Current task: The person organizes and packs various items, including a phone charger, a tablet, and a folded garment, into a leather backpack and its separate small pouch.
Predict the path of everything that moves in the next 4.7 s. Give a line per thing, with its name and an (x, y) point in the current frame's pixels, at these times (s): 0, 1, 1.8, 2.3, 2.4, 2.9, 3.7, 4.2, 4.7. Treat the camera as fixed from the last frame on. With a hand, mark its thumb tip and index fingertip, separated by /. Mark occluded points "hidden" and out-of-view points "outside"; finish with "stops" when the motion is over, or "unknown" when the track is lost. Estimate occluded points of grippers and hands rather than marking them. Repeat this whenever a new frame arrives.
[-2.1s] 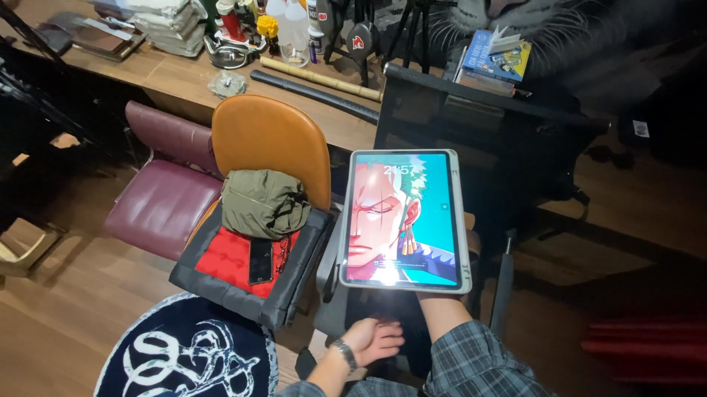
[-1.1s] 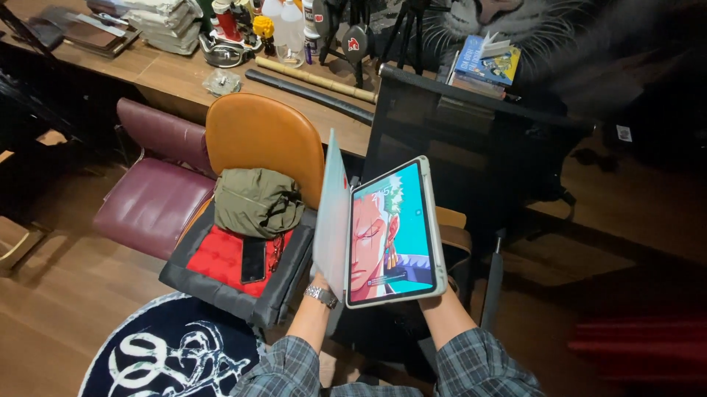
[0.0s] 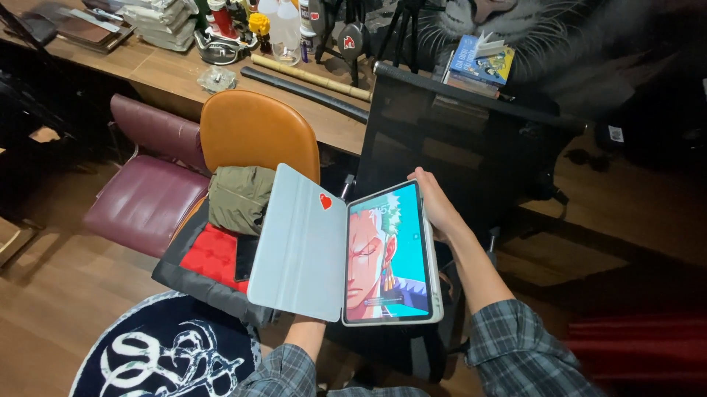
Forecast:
tablet with light blue cover: (388, 256) (388, 254) (407, 239) (441, 238) (439, 246) (404, 244) (394, 268) (394, 273) hidden
brown leather backpack: hidden hidden (408, 271) (408, 271) (408, 271) (403, 260) (402, 250) (402, 251) (409, 257)
left hand: (342, 226)/(359, 224) (348, 247)/(362, 247) (394, 247)/(382, 249) (423, 281)/(406, 252) (409, 311)/(389, 260) (377, 286)/(374, 287) (381, 286)/(380, 284) (373, 288)/(384, 280) (383, 263)/(384, 253)
right hand: (414, 171)/(406, 178) (396, 202)/(404, 211) (424, 223)/(424, 213) (451, 234)/(450, 225) (444, 243)/(443, 233) (415, 245)/(412, 239) (402, 250)/(413, 242) (398, 269)/(401, 244) (409, 261)/(416, 255)

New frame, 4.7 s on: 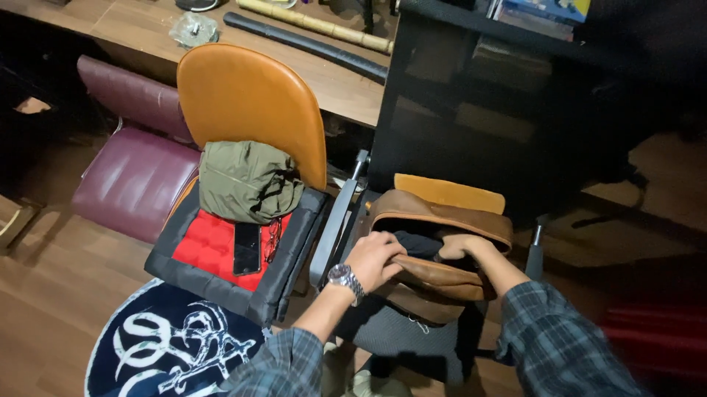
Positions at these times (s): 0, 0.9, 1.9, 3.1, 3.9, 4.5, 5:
left hand: (401, 268)/(402, 255) (363, 236)/(371, 227) (389, 227)/(393, 209) (402, 228)/(389, 212) (455, 235)/(448, 236) (453, 270)/(452, 267) (372, 253)/(366, 218)
right hand: (432, 259)/(439, 248) (446, 235)/(446, 243) (385, 221)/(389, 208) (520, 227)/(516, 226) (495, 271)/(489, 270) (484, 200)/(482, 210) (505, 185)/(489, 199)

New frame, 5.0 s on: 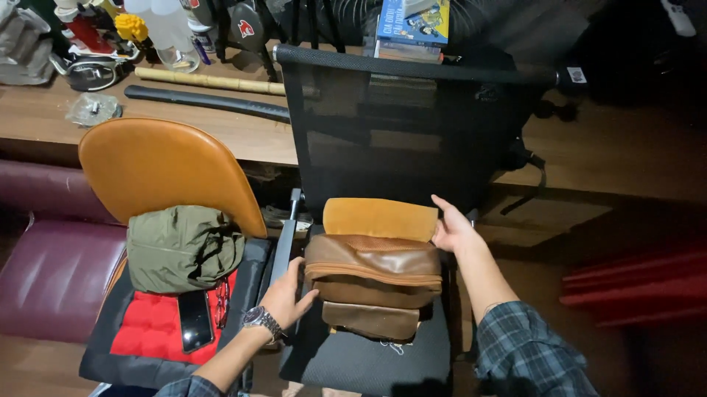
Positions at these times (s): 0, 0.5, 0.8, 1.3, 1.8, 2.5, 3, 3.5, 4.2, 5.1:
brown leather backpack: (373, 281) (368, 269) (371, 268) (369, 259) (369, 260) (370, 259) (372, 255) stops
left hand: (318, 291)/(305, 258) (321, 265)/(312, 253) (324, 242)/(317, 238) (323, 220)/(317, 221) (323, 222)/(317, 224) (323, 246)/(319, 263) (337, 299)/(326, 298) (342, 293)/(330, 289) (337, 298)/(324, 300) (345, 307)/(337, 300)
right hand: (425, 195)/(418, 210) (455, 269)/(419, 246) (448, 277)/(436, 256) (382, 324)/(392, 324) (395, 324)/(404, 315) (400, 312)/(411, 305) (397, 315)/(410, 306) (337, 316)/(353, 312) (348, 319)/(360, 307) (351, 314)/(361, 304)

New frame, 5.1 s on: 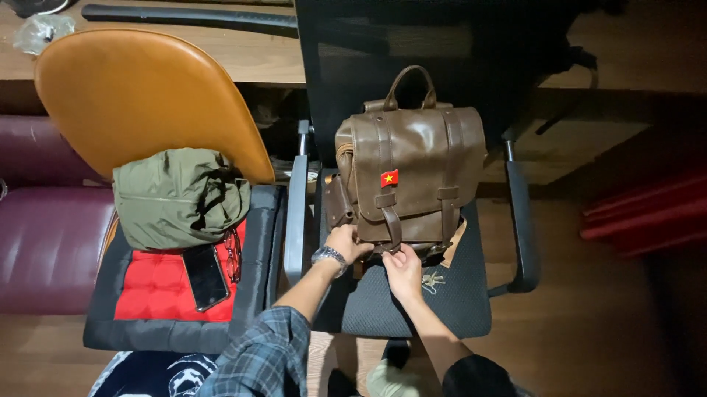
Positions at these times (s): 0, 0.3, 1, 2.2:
bunch of keys: (432, 281) (432, 281) (425, 295) (441, 315)
left hand: (375, 248)/(364, 242) (367, 247)/(361, 246) (373, 280)/(365, 283) (417, 317)/(405, 295)
right hand: (383, 254)/(392, 242) (382, 249)/(393, 242) (422, 308)/(423, 297) (441, 313)/(441, 296)

